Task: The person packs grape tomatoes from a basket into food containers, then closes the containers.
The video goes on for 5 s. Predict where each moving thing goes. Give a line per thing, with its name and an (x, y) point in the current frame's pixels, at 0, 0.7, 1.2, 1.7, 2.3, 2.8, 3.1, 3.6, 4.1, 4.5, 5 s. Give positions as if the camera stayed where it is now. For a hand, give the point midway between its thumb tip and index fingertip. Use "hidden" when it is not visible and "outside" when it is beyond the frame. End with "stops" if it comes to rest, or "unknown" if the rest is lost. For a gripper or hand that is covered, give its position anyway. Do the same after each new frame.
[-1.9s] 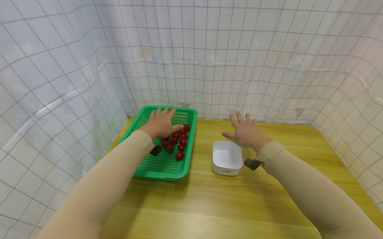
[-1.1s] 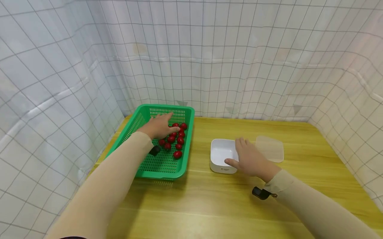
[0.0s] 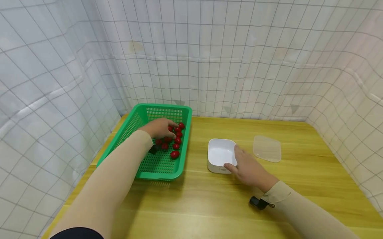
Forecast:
red grape tomato: hidden (163, 127) (163, 127) (163, 128) (163, 127) (163, 124) (165, 120) (169, 116) (188, 116) (206, 125) (216, 133)
left hand: (172, 132) (156, 122) (153, 124) (157, 125) (158, 127) (158, 125) (160, 121) (165, 117) (184, 118) (202, 128) (212, 136)

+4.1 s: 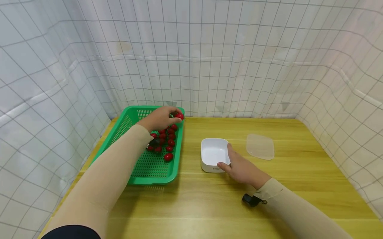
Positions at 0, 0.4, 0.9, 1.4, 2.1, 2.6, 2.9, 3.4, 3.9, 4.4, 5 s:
red grape tomato: (180, 117) (198, 125) (209, 133) (212, 137) (208, 151) stops
left hand: (176, 119) (195, 128) (205, 137) (208, 139) (190, 120) (153, 124) (147, 132) (148, 135) stops

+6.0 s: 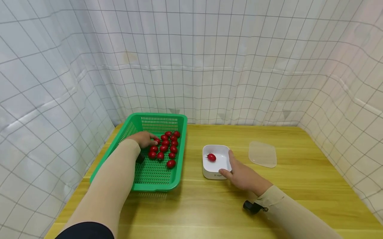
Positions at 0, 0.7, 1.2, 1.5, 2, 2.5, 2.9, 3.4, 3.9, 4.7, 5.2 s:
red grape tomato: (157, 141) (157, 134) (162, 126) (165, 123) (175, 121) (190, 126) (199, 130) (205, 135) (207, 139) (211, 144) (211, 162)
left hand: (152, 141) (152, 134) (158, 127) (161, 124) (170, 121) (185, 125) (195, 132) (201, 137) (202, 143) (206, 147) (207, 146)

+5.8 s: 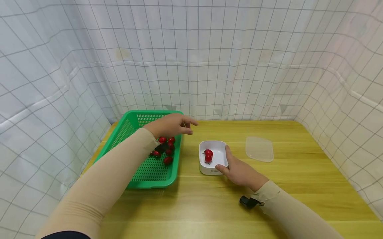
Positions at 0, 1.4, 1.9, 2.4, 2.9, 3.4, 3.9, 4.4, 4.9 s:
red grape tomato: hidden (150, 145) (150, 144) (150, 145) (150, 145) (150, 145) (149, 144) (150, 135) (151, 131)
red grape tomato: (149, 153) (149, 153) (145, 163) (142, 167) stops
left hand: (190, 130) (144, 145) stops

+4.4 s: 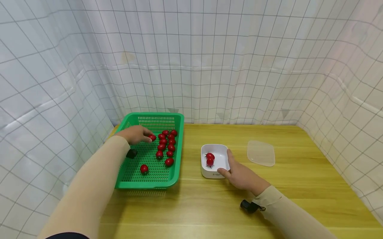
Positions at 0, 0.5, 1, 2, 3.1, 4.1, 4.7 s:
red grape tomato: (153, 137) (154, 133) (158, 130) (179, 130) (201, 137) (207, 141) (209, 142)
left hand: (148, 139) (150, 135) (155, 132) (176, 132) (197, 141) (203, 145) (204, 145)

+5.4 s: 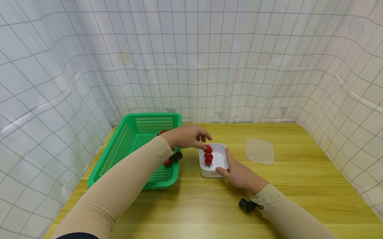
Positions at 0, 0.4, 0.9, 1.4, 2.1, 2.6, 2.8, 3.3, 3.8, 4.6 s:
left hand: (203, 145) (200, 142) (172, 139) (144, 152) (138, 167) (140, 169) (142, 169) (143, 169) stops

